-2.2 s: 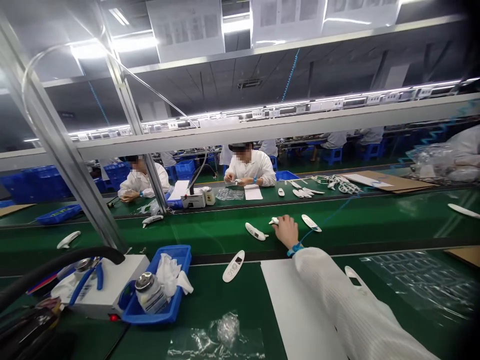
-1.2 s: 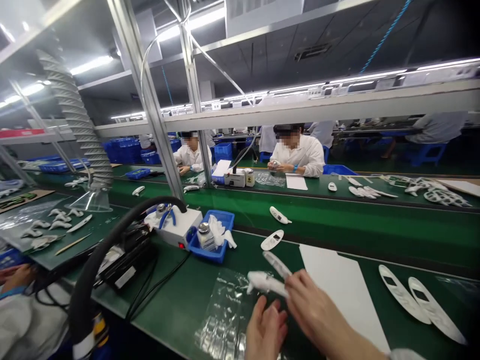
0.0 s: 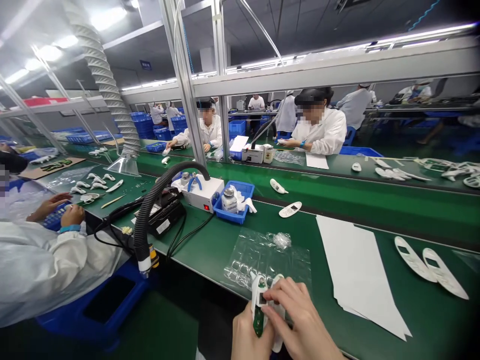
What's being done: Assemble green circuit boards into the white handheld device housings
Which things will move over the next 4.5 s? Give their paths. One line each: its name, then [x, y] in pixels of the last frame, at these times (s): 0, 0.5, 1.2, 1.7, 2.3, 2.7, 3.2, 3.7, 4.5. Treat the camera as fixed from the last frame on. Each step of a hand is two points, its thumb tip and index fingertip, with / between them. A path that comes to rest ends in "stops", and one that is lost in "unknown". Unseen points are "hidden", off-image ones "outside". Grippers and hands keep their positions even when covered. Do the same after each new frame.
white device housing with green circuit board: [259, 305] [236, 301] [227, 295] [245, 311] [244, 313] [203, 313] [134, 313] [133, 324] [204, 317]
white front cover with display window: [277, 310] [254, 298] [246, 290] [264, 310] [262, 310] [214, 301] [137, 299] [138, 310] [208, 326]
small clear plastic display lens: hidden hidden [281, 285] [268, 289] [266, 291] hidden hidden hidden hidden
left hand: [272, 312]/[273, 307] [255, 304]/[253, 310] [248, 295]/[245, 302] [263, 313]/[257, 313] [260, 315]/[257, 317] [212, 309]/[213, 306] [126, 300]/[147, 303] [125, 312]/[148, 312] [213, 315]/[210, 299]
right hand: [268, 305]/[265, 308] [266, 291]/[266, 299] [284, 282]/[287, 292] [273, 284]/[277, 300] [267, 290]/[276, 297] [214, 294]/[214, 302] [150, 275]/[148, 300] [152, 286]/[149, 311] [216, 333]/[209, 306]

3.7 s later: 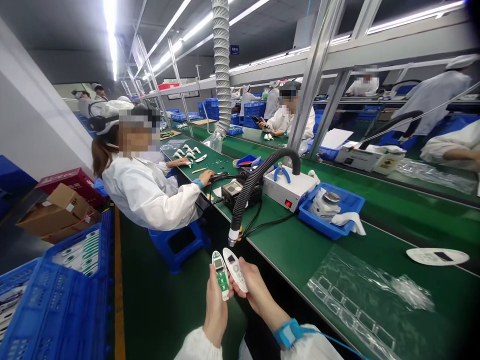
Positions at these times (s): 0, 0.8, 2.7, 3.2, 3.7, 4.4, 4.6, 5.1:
white device housing with green circuit board: [221, 276] [305, 322] outside hidden hidden outside outside outside
white front cover with display window: [235, 271] [321, 340] outside hidden hidden outside outside outside
left hand: [216, 263]/[231, 273] [322, 330]/[305, 305] unknown
right hand: [237, 254]/[232, 273] [328, 354]/[308, 313] outside outside outside outside outside outside

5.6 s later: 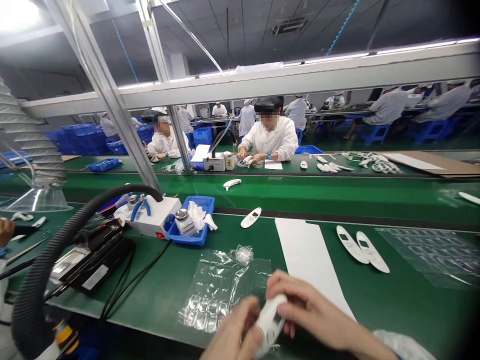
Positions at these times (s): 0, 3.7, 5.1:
white device housing with green circuit board: hidden [244, 221] [227, 295]
white front cover with display window: hidden [207, 283] [232, 318]
left hand: [256, 323]/[256, 300] [206, 308]/[207, 315] [233, 290]/[237, 281]
right hand: [279, 303]/[271, 301] [234, 237]/[234, 227] [235, 285]/[235, 281]

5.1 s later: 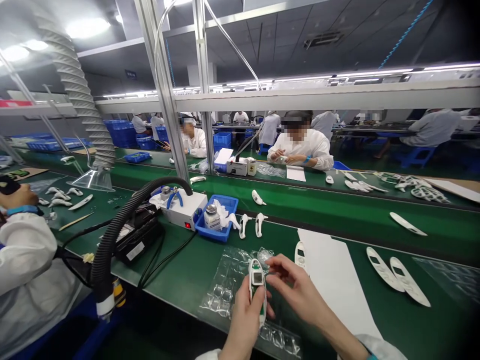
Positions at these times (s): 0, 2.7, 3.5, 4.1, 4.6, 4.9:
white device housing with green circuit board: [257, 287] [218, 353] [227, 355] [222, 358] outside outside
white front cover with display window: [263, 308] [238, 350] [248, 353] [244, 356] [129, 350] [105, 357]
small clear plastic display lens: hidden [256, 306] [248, 324] [242, 325] hidden hidden
left hand: [265, 283]/[266, 277] [240, 358]/outside [250, 359]/outside outside outside/[116, 354] outside
right hand: [268, 278]/[266, 276] [260, 301]/[262, 312] [251, 315]/[256, 334] [244, 325]/[252, 325] [128, 322]/[125, 343] [108, 326]/outside

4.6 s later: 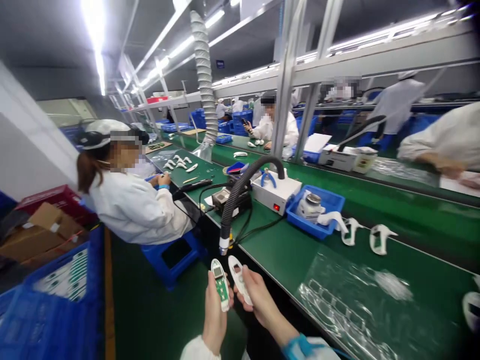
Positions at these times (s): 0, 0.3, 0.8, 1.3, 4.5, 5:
white device housing with green circuit board: [221, 286] [208, 280] [213, 290] [240, 309] outside outside
white front cover with display window: [240, 281] [222, 275] [227, 286] [276, 324] outside outside
left hand: [214, 270]/[228, 277] [203, 264]/[217, 277] [208, 273]/[222, 287] [234, 288]/[247, 289] outside [405, 356]/outside
right hand: [241, 262]/[234, 274] [223, 256]/[220, 277] [227, 266]/[223, 289] [287, 309]/[266, 317] outside outside

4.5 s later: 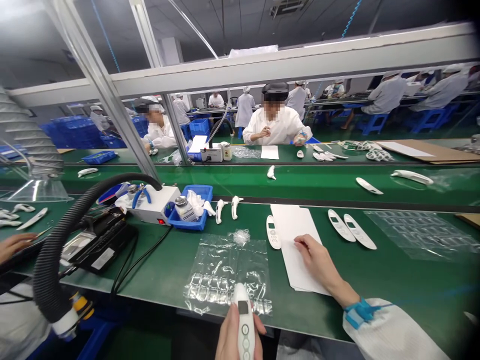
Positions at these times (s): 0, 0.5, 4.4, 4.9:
white device housing with green circuit board: hidden hidden [200, 291] [221, 318]
white front cover with display window: hidden hidden [240, 338] [246, 331]
left hand: [233, 301]/[254, 305] [232, 298]/[257, 324] [201, 287]/[208, 282] [244, 340]/[235, 326]
right hand: [298, 243]/[295, 244] [245, 302]/[250, 318] [256, 327]/[232, 323] [242, 312]/[251, 318]

